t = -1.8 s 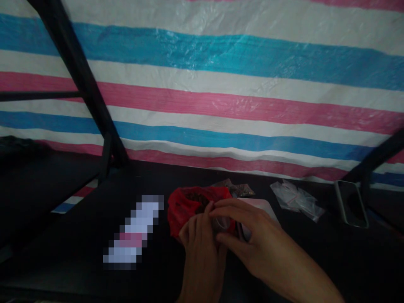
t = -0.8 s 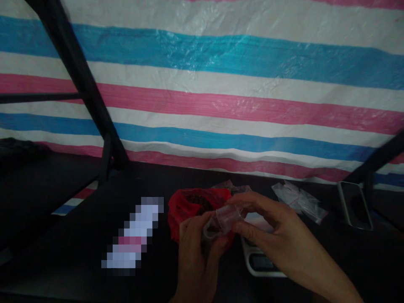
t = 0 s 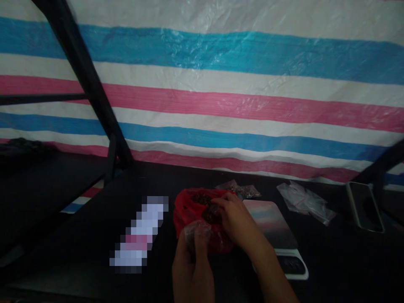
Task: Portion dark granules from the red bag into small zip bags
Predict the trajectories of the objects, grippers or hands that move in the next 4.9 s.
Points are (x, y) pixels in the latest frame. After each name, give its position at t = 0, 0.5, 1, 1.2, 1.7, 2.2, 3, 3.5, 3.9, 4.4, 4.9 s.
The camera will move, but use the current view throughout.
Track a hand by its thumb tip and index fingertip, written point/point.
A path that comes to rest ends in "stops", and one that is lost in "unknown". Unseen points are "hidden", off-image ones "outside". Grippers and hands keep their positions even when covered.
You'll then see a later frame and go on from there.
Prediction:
small clear zip bag: (196, 234) (188, 229) (188, 229) (187, 229) (182, 225) (209, 223) (204, 219) (201, 221) (222, 226) (226, 229) (241, 223)
small clear plastic measuring cup: (214, 211) (209, 213) (213, 213) (213, 212) (216, 213) (223, 203) (218, 190) hidden hidden hidden hidden
left hand: (201, 220)/(206, 225) (189, 215)/(195, 220) (188, 214)/(195, 220) (186, 215)/(193, 219) (182, 212)/(190, 217) (216, 224)/(200, 207) (211, 212)/(197, 198) (212, 223)/(191, 200) (209, 208)/(209, 209) (216, 214)/(220, 218) (227, 201)/(225, 210)
right hand: (221, 209)/(210, 201) (204, 217)/(197, 205) (208, 218)/(200, 210) (209, 218)/(201, 207) (210, 219)/(204, 212) (229, 198)/(225, 185) (219, 199)/(218, 180) (212, 226)/(206, 221) (229, 214)/(226, 219) (235, 220)/(229, 227) (242, 209)/(238, 200)

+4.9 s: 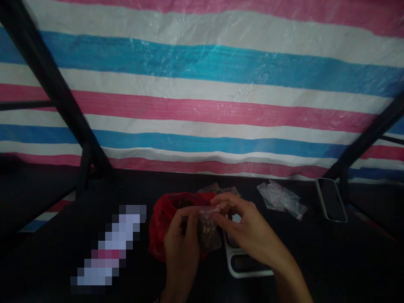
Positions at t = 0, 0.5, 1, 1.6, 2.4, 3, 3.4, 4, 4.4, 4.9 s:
small clear zip bag: (209, 227) (255, 231) (252, 227) (252, 227) (244, 220) (205, 228) (200, 232) (163, 222) (154, 224) (158, 222)
small clear plastic measuring cup: hidden hidden (187, 221) (187, 221) (187, 221) (187, 221) (188, 217) (188, 210) (188, 206) (185, 214)
left hand: (198, 206)/(199, 215) (210, 211)/(214, 214) (214, 229)/(225, 232) (207, 234)/(215, 234) (231, 231)/(224, 216) (216, 222)/(208, 207) (217, 232)/(208, 208) (172, 212)/(173, 217) (162, 214)/(163, 221) (172, 221)/(170, 215)
right hand: (212, 212)/(209, 204) (257, 210)/(259, 204) (266, 199)/(260, 197) (264, 201)/(260, 200) (251, 204)/(252, 193) (218, 220)/(208, 217) (213, 224)/(206, 235) (189, 225)/(184, 223) (189, 208)/(187, 205) (181, 219)/(174, 215)

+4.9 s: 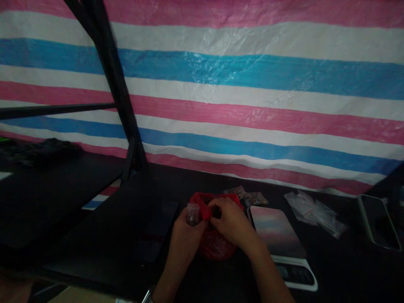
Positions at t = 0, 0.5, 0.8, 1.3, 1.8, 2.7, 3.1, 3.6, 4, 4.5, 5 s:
small clear zip bag: (193, 215) (188, 217) (179, 214) (179, 216) (185, 214) (185, 211) (180, 211) (182, 213) (189, 210) (244, 234) (232, 218)
small clear plastic measuring cup: (216, 211) (216, 207) (216, 209) (220, 212) (227, 215) (222, 217) (227, 211) (219, 213) (229, 206) (242, 201) (245, 211)
red plastic bag of dark granules: (215, 226) (217, 226) (215, 225) (217, 222) (222, 223) (223, 222) (222, 223) (221, 222) (224, 222) (219, 216) (219, 216)
left hand: (207, 216)/(202, 210) (201, 210)/(201, 209) (197, 208)/(194, 205) (193, 209)/(184, 209) (203, 209)/(198, 210) (203, 208)/(195, 210) (198, 208)/(193, 210) (198, 211)/(191, 211) (203, 204)/(194, 199) (254, 229)/(247, 214) (236, 221)/(230, 203)
right hand: (213, 216)/(206, 211) (219, 203)/(217, 200) (221, 205)/(217, 202) (233, 205)/(227, 199) (230, 214)/(225, 209) (221, 222)/(217, 212) (228, 214)/(224, 205) (221, 214)/(213, 206) (230, 209)/(225, 200) (243, 206)/(238, 198) (249, 215)/(235, 202)

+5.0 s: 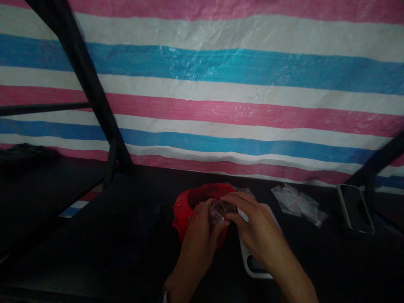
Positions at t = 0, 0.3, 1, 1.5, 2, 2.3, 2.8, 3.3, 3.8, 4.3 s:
small clear zip bag: (217, 215) (218, 218) (210, 215) (198, 210) (216, 209) (226, 218) (261, 224) stops
small clear plastic measuring cup: (227, 208) (225, 212) (218, 203) (210, 208) hidden hidden hidden hidden hidden hidden
left hand: (220, 218)/(215, 201) (221, 221)/(219, 203) (217, 214)/(214, 198) (204, 208)/(192, 188) (207, 206)/(204, 188) (216, 202)/(216, 201) (232, 207)/(232, 207) (233, 226)/(242, 228) (214, 241)/(221, 238) (222, 240)/(229, 238)
right hand: (231, 211)/(216, 200) (237, 214)/(211, 203) (228, 207)/(212, 199) (213, 203)/(207, 200) (230, 202)/(223, 201) (239, 205)/(234, 207) (266, 204)/(267, 197) (280, 199)/(274, 202) (277, 198)/(272, 200) (269, 206)/(266, 200)

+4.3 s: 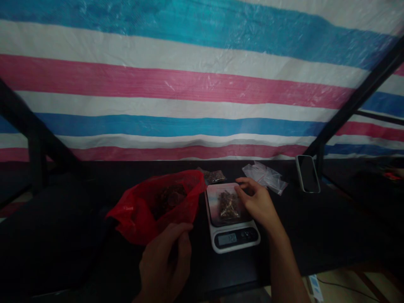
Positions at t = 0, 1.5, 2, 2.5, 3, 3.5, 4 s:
small clear zip bag: (228, 205) (164, 210) (167, 211) (175, 209) (183, 207) (220, 205) (220, 202)
left hand: (180, 231)/(189, 227) (178, 205)/(171, 194) (177, 208)/(172, 196) unknown
right hand: (236, 185)/(234, 181) (214, 175)/(212, 172) (222, 174)/(219, 172) (223, 174)/(220, 173) (211, 184)/(206, 181) (230, 188)/(229, 194) (249, 180)/(243, 183)

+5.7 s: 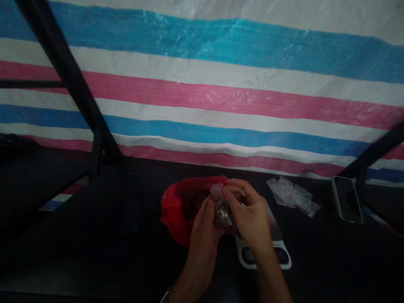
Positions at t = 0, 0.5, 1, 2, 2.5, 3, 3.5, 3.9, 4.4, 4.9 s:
small clear zip bag: (221, 210) (198, 208) (203, 208) (202, 210) (203, 207) (240, 211) (252, 217) (252, 217) (253, 216) (227, 206)
left hand: (214, 196)/(217, 193) (195, 196)/(198, 205) (200, 201)/(198, 200) (194, 207)/(196, 200) (189, 205)/(190, 194) (214, 209)/(216, 194) (212, 212)/(211, 202) (208, 213)/(211, 206) (202, 214)/(207, 207) (227, 210)/(221, 200)
right hand: (224, 187)/(224, 184) (237, 181)/(233, 181) (213, 200)/(207, 193) (202, 200)/(194, 196) (211, 198)/(202, 194) (252, 197)/(249, 199) (279, 197)/(273, 195) (272, 195)/(265, 196) (264, 198)/(260, 197) (240, 190)/(240, 184)

